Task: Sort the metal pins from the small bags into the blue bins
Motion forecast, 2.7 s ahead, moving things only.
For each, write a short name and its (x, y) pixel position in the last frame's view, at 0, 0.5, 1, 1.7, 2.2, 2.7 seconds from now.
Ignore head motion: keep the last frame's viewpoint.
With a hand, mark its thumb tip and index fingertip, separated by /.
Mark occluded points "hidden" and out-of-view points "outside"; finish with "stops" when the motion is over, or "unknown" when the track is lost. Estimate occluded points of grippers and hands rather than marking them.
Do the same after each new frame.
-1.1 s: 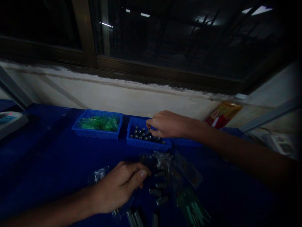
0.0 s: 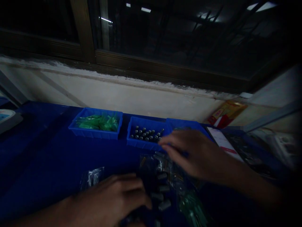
hexagonal metal pin: hidden (137, 204) (145, 189) (146, 182) stops
left hand: (143, 216)/(154, 208) (136, 196)/(140, 197) (142, 186)/(140, 184) (143, 177)/(140, 187) (139, 180)/(143, 184) (140, 184)/(144, 183)
right hand: (164, 148)/(158, 148) (142, 211)/(144, 198) (146, 195)/(144, 187) (148, 187)/(146, 177) (151, 185)/(147, 180) (152, 182)/(148, 183)

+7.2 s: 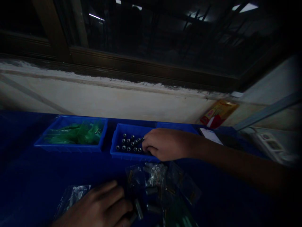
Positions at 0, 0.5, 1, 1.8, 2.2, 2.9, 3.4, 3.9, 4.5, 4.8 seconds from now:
hexagonal metal pin: (132, 218) (132, 218) (131, 207) (130, 190) (132, 192) (132, 199) (155, 151) (148, 147) hidden hidden
hexagonal metal pin: (139, 209) (139, 209) (139, 209) (139, 209) (139, 209) (139, 212) (139, 214) (133, 214) (133, 202) (134, 200)
right hand: (150, 149)/(149, 156) (163, 144)/(156, 151) outside/(130, 218) (139, 198)/(136, 186) (138, 196)/(137, 192) (139, 208)/(137, 194) (162, 153)/(159, 149) (151, 150)/(149, 151) (152, 154)/(149, 152) (137, 208)/(133, 207)

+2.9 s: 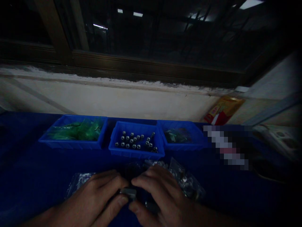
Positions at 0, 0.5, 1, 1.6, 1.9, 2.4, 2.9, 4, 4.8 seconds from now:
hexagonal metal pin: (128, 193) (152, 146) (147, 144) hidden hidden hidden hidden hidden hidden
hexagonal metal pin: (137, 208) (137, 210) (131, 210) (131, 198) (131, 195) (129, 191) (129, 189) (138, 172) (144, 142)
left hand: (124, 194)/(128, 202) (128, 209)/(145, 200) (129, 207)/(133, 206) (127, 196)/(133, 198) (120, 187)/(125, 189) (124, 189)/(128, 197) (124, 190)/(130, 193) (120, 191)/(128, 189) (122, 198)/(134, 179)
right hand: (135, 201)/(133, 187) (159, 147)/(156, 144) (150, 146)/(148, 148) (148, 147)/(146, 146) (134, 202)/(130, 202) (135, 197)/(132, 188) (135, 197)/(135, 183) (145, 174)/(143, 170) (144, 141)/(145, 140)

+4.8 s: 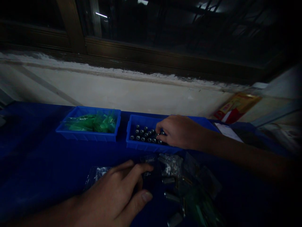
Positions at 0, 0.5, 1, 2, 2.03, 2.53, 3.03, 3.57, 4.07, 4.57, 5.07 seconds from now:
green bag of pins: (199, 207) (199, 207) (199, 207) (199, 207) (199, 207) (199, 207) outside hidden hidden hidden hidden
clear bag of brass pins: (204, 175) (204, 175) (204, 175) (204, 175) (204, 175) (210, 181) hidden hidden hidden (225, 185) (225, 185)
crinkled clear bag of pins: (174, 166) (174, 166) (174, 166) (174, 166) (174, 166) (174, 166) (187, 175) (205, 188) (205, 194) hidden hidden
left hand: (146, 190)/(156, 173) (147, 196)/(153, 178) (147, 189)/(153, 187) (144, 178)/(141, 185) (146, 183)/(143, 188) (152, 206)/(147, 189) (187, 212)/(183, 194) (190, 211)/(185, 191) (162, 212)/(159, 196) (144, 214)/(146, 196) (142, 192)/(142, 177)
right hand: (159, 135)/(159, 135) (172, 183)/(169, 186) unknown

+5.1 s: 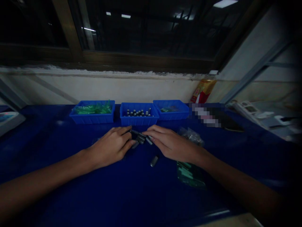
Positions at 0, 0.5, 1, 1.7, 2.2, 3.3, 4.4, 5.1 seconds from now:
hexagonal metal pin: (135, 145) (139, 135) (141, 136) (140, 141) (142, 138) (139, 139) (150, 113) hidden
left hand: (135, 142)/(135, 139) (138, 132)/(136, 143) (140, 135)/(140, 145) (138, 135)/(137, 145) (139, 135)/(139, 144) (135, 132)/(138, 145) (137, 143)/(142, 144) (135, 141)/(140, 141)
right hand: (152, 138)/(140, 134) (142, 142)/(141, 133) (143, 138)/(142, 137) (143, 143)/(142, 141) (146, 139)/(143, 133) (146, 139)/(143, 140) (153, 111)/(153, 113) (149, 116)/(148, 118)

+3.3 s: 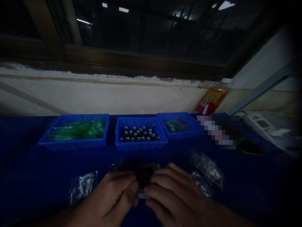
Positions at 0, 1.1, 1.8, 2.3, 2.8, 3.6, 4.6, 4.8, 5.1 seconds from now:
hexagonal metal pin: (143, 195) (153, 131) hidden hidden hidden hidden hidden hidden hidden
hexagonal metal pin: hidden hidden (142, 184) (142, 183) (143, 179) (145, 186) (144, 187) (144, 189) (149, 176)
left hand: (136, 181)/(140, 206) (138, 193)/(145, 195) (135, 186)/(142, 186) (137, 190)/(143, 182) (139, 187)/(143, 182) (139, 186)/(140, 189) (138, 188)/(144, 189) (137, 184)/(139, 196) (138, 181)/(138, 192)
right hand: (154, 197)/(148, 194) (157, 130)/(157, 131) (157, 150)/(154, 150) (150, 185)/(145, 181) (150, 183)/(146, 179) (153, 189)/(148, 183) (152, 188)/(146, 186) (151, 198)/(147, 186) (157, 180)/(154, 173)

